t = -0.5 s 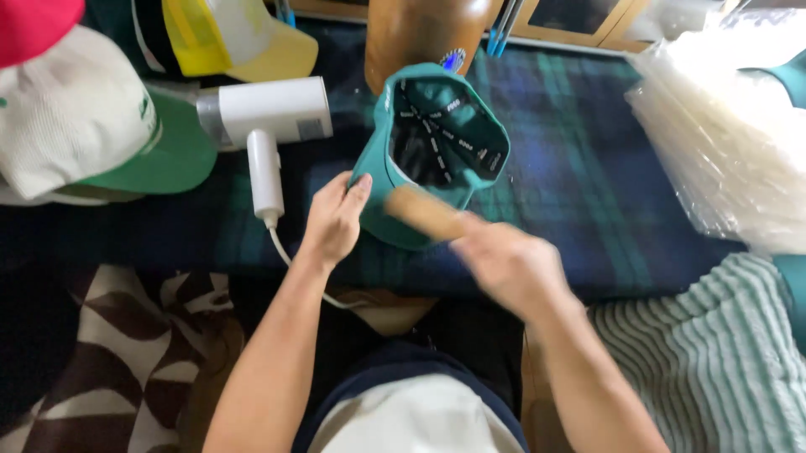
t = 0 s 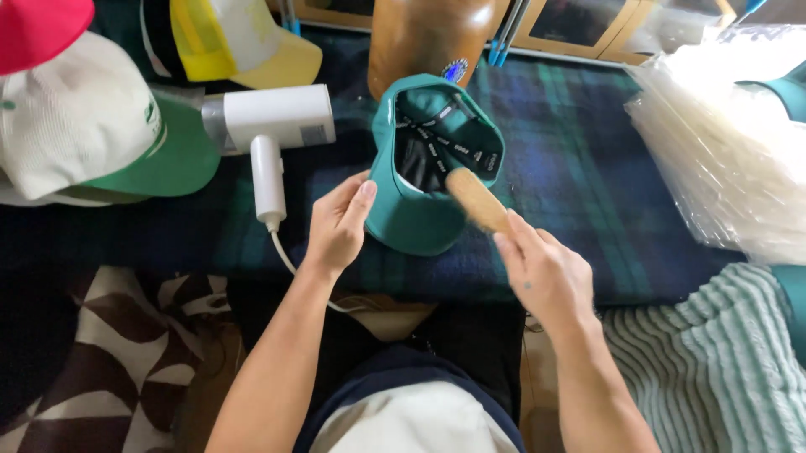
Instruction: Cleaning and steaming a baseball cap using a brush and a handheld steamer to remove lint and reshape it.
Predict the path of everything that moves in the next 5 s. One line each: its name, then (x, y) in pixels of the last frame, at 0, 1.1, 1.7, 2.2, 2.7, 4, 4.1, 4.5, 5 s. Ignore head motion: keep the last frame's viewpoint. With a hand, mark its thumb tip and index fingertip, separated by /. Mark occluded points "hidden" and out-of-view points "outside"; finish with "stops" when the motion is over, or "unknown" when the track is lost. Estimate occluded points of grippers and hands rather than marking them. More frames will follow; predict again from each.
teal baseball cap: (432, 161) (435, 162) (435, 160) (433, 164) (447, 168) (453, 195) (443, 182) stops
wooden brush: (481, 205) (500, 196) (431, 232) (491, 214) (434, 185) (467, 163) (438, 159) (433, 186) (446, 192)
left hand: (366, 185)/(381, 175) (370, 192)/(380, 187) (374, 192)/(379, 193) (374, 198)/(374, 198) (402, 245)/(383, 204) (411, 247)/(418, 244) stops
right hand: (481, 248)/(484, 230) (496, 239)/(500, 218) (482, 255)/(475, 231) (499, 243)/(502, 232) (475, 228)/(472, 204) (480, 189)/(475, 176) (469, 192)/(468, 183) (479, 196)/(472, 183) (485, 217)/(485, 211)

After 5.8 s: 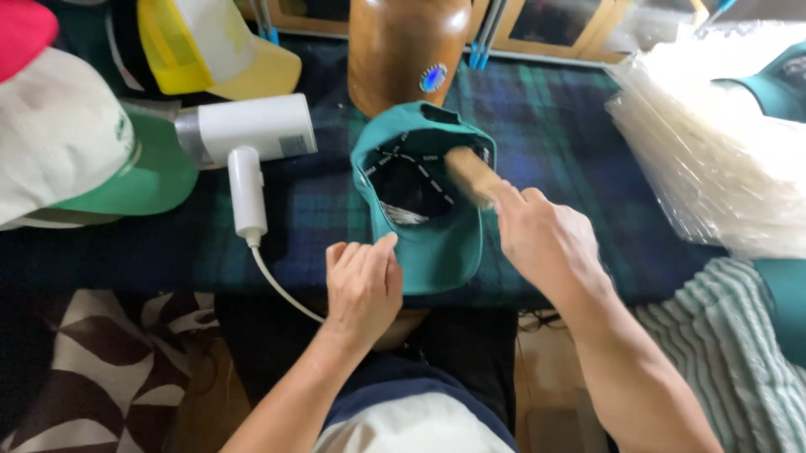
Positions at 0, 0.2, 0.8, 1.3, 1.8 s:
wooden brush: (476, 177) (418, 217) (457, 151) (395, 203) (462, 175)
left hand: (389, 249)/(393, 240) (386, 243)/(386, 221) (381, 243)/(365, 216) (380, 245)/(351, 202) (378, 245)/(350, 206)
right hand: (486, 215)/(487, 211) (468, 235)/(465, 224) (473, 189)/(473, 190) (443, 202)/(444, 200) (484, 201)/(477, 194)

